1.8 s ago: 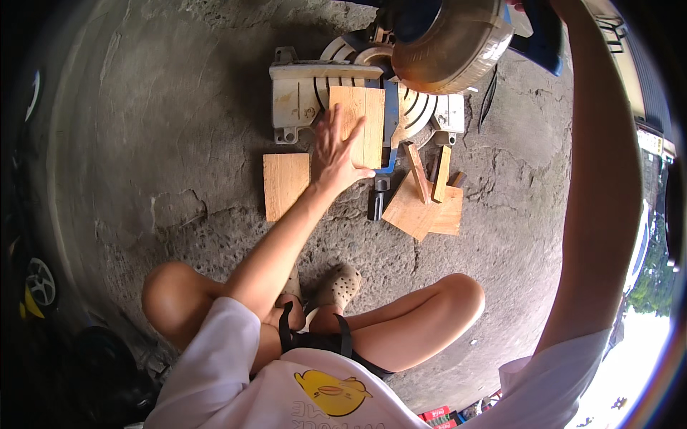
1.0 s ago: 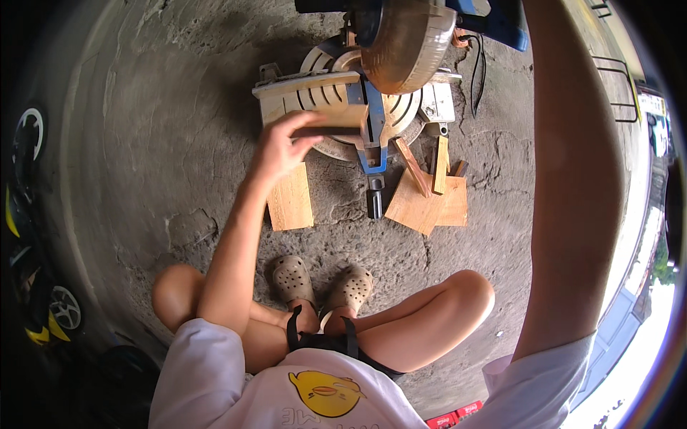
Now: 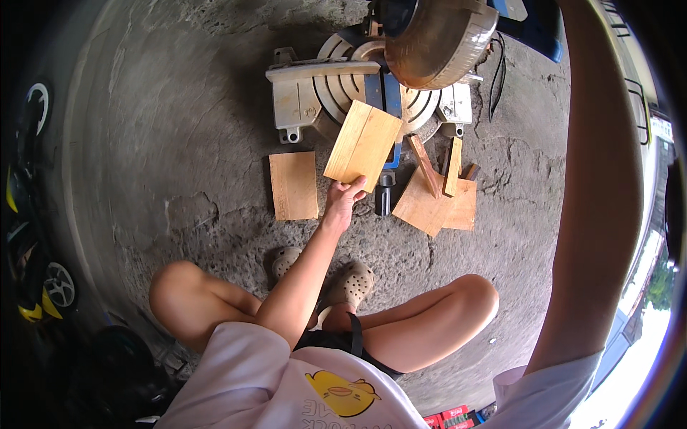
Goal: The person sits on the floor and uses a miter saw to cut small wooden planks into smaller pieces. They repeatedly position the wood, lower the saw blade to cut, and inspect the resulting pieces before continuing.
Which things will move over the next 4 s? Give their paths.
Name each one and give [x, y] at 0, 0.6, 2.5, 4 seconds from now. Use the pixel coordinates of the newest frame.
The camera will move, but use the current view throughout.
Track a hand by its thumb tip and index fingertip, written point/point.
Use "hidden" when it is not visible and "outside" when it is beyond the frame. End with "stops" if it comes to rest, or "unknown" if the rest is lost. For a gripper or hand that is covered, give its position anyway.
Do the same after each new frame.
light wooden plank: [362, 146] [405, 114] [395, 108] [395, 102]
blue and silver miter saw: [395, 62] [387, 53] [412, 84] [440, 133]
left hand: [363, 176]/[359, 173] [409, 141]/[417, 149] [438, 133]/[425, 103] [427, 143]/[430, 120]
right hand: outside outside outside [528, 91]/[537, 71]

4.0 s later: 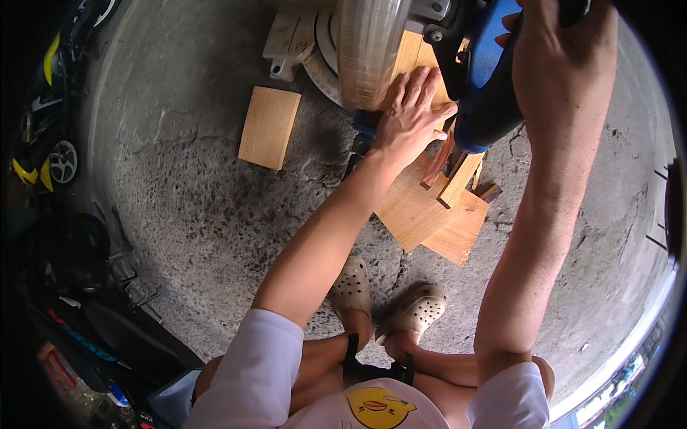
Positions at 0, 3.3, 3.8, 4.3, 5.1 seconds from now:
light wooden plank: [413, 66] [411, 74] [400, 76] [429, 74] [406, 80]
blue and silver miter saw: [392, 32] hidden [381, 42] [417, 12] [374, 61]
left hand: [441, 131]/[452, 102] [441, 127]/[429, 93] [452, 98]/[444, 62] [446, 109]/[449, 85] [471, 106]/[462, 64]

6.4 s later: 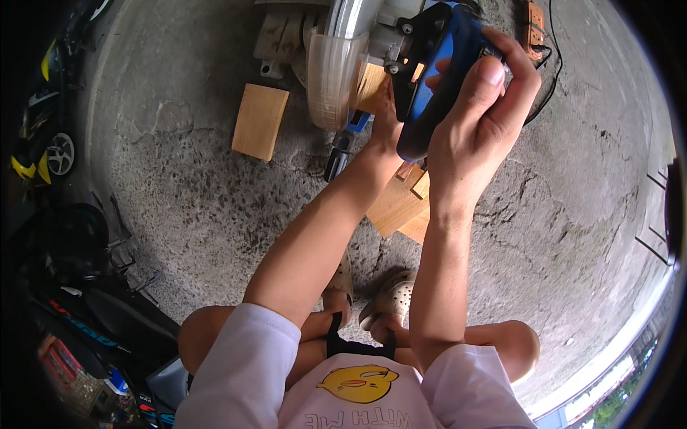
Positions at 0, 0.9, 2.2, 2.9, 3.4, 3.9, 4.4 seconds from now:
light wooden plank: [374, 88] [372, 91] [401, 68] [392, 95] [336, 269] [384, 319] [390, 336]
blue and silver miter saw: [370, 48] [363, 53] outside outside [374, 2] stops
left hand: [413, 63]/[441, 58] [403, 76]/[430, 75] [432, 114]/[413, 72] [391, 118]/[384, 118] [274, 297]/[257, 282] [263, 301]/[269, 307] [276, 313]/[289, 334]
right hand: [485, 60]/[489, 42] [466, 111]/[480, 78] unknown

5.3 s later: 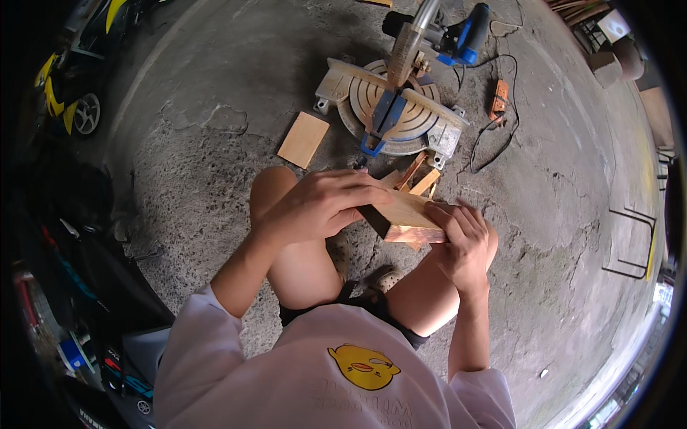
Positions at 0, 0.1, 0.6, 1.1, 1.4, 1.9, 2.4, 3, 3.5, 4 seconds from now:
light wooden plank: [403, 214] [419, 195] [467, 180] [422, 202] [417, 188] outside hidden hidden hidden hidden
light wooden plank: [304, 139] [304, 139] [306, 140] [319, 188] [322, 170] [274, 141] hidden hidden hidden hidden
left hand: [362, 211]/[386, 189] [350, 164]/[366, 133] [318, 157]/[286, 132] [307, 191]/[330, 188] [312, 170]/[320, 167] [193, 92]/[291, 93] unknown
right hand: [435, 235]/[436, 206] [449, 226]/[456, 206] [488, 198]/[498, 186] [438, 204]/[440, 198] [434, 191]/[436, 184] [422, 61]/[416, 48] unknown

